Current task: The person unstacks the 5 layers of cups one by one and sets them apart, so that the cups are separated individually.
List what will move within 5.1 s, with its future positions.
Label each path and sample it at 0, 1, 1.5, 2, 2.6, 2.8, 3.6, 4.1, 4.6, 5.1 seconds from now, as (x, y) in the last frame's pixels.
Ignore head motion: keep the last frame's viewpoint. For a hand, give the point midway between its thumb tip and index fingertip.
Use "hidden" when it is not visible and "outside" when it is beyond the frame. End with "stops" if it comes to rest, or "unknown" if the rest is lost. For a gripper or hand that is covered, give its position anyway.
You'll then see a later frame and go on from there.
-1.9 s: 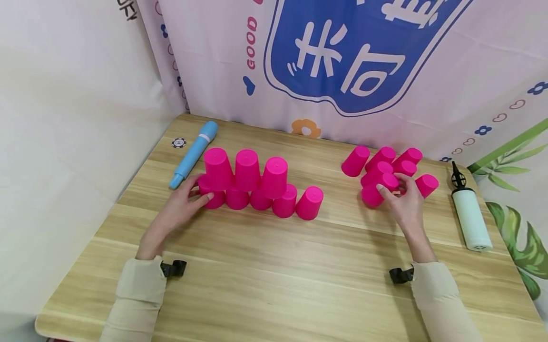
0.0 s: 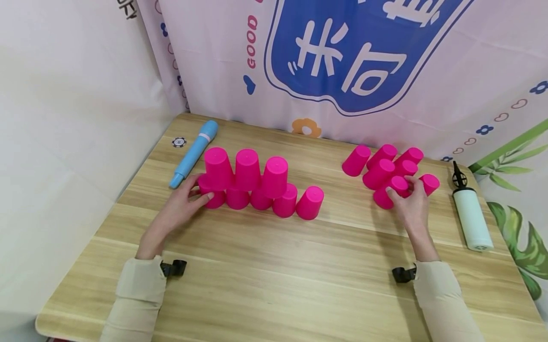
pink plastic cup: (275, 176) (275, 176) (275, 176) (275, 176) (275, 176) (275, 176) (275, 176) (275, 177) (316, 162) (347, 170)
right hand: (390, 182) (389, 174) (363, 171) (335, 165) (307, 168) (301, 168) (271, 168) (269, 171) (313, 158) (345, 163)

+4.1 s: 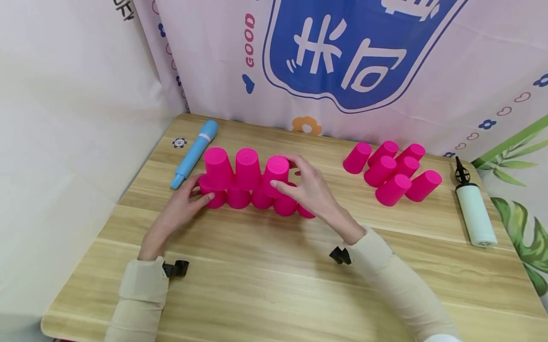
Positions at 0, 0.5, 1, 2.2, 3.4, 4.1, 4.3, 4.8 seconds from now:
pink plastic cup: (275, 176) (316, 161) (347, 168) (353, 172) stops
right hand: (268, 170) (312, 156) (346, 161) (351, 165) (316, 169) (248, 159) (242, 160) (239, 160)

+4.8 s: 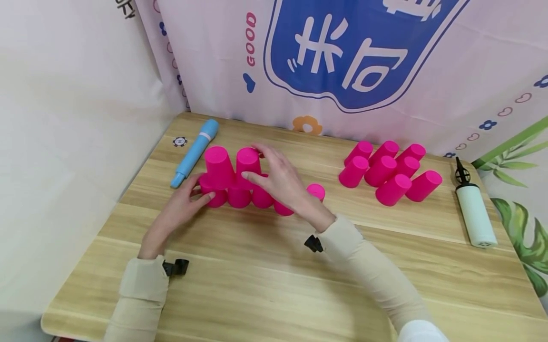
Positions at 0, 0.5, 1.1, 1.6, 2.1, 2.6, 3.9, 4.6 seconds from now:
pink plastic cup: (248, 167) (248, 168) (298, 165) (342, 167) (363, 175) (368, 179) (375, 184) (371, 184)
right hand: (240, 160) (238, 162) (293, 161) (340, 161) (362, 169) (366, 171) (373, 176) (370, 176)

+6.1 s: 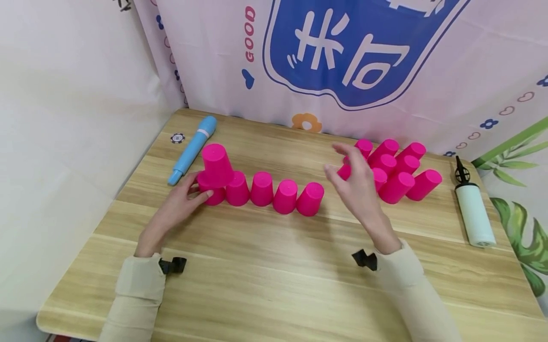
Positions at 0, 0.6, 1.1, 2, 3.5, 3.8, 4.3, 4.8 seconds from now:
pink plastic cup: (218, 164) (218, 164) (222, 155) (410, 189) (412, 200) (423, 198) stops
pink plastic cup: (310, 199) (310, 199) (310, 199) (310, 199) (310, 199) (310, 199) (309, 197) (343, 191)
right hand: (321, 155) (199, 150) (209, 147) (407, 179) (420, 181) (354, 179) (306, 190) (339, 184)

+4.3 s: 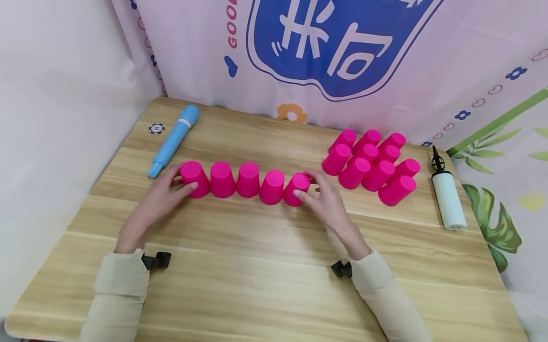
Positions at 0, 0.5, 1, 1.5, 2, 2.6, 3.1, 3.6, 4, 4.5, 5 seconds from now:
pink plastic cup: (296, 189) (330, 183) (376, 195) (379, 195) (390, 193) stops
pink plastic cup: (272, 187) (272, 187) (272, 187) (272, 187) (272, 187) (276, 188) (287, 186) (342, 191) (349, 193) (351, 193) (354, 193)
right hand: (292, 181) (324, 175) (374, 185) (375, 186) (356, 177) (268, 179) (281, 178) (338, 183) (347, 185) (354, 180) (270, 174)

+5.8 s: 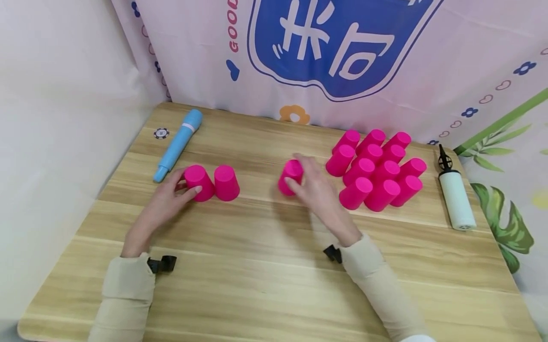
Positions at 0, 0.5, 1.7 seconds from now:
pink plastic cup: (290, 178) (331, 178) (335, 180)
right hand: (282, 168) (325, 169) (226, 174)

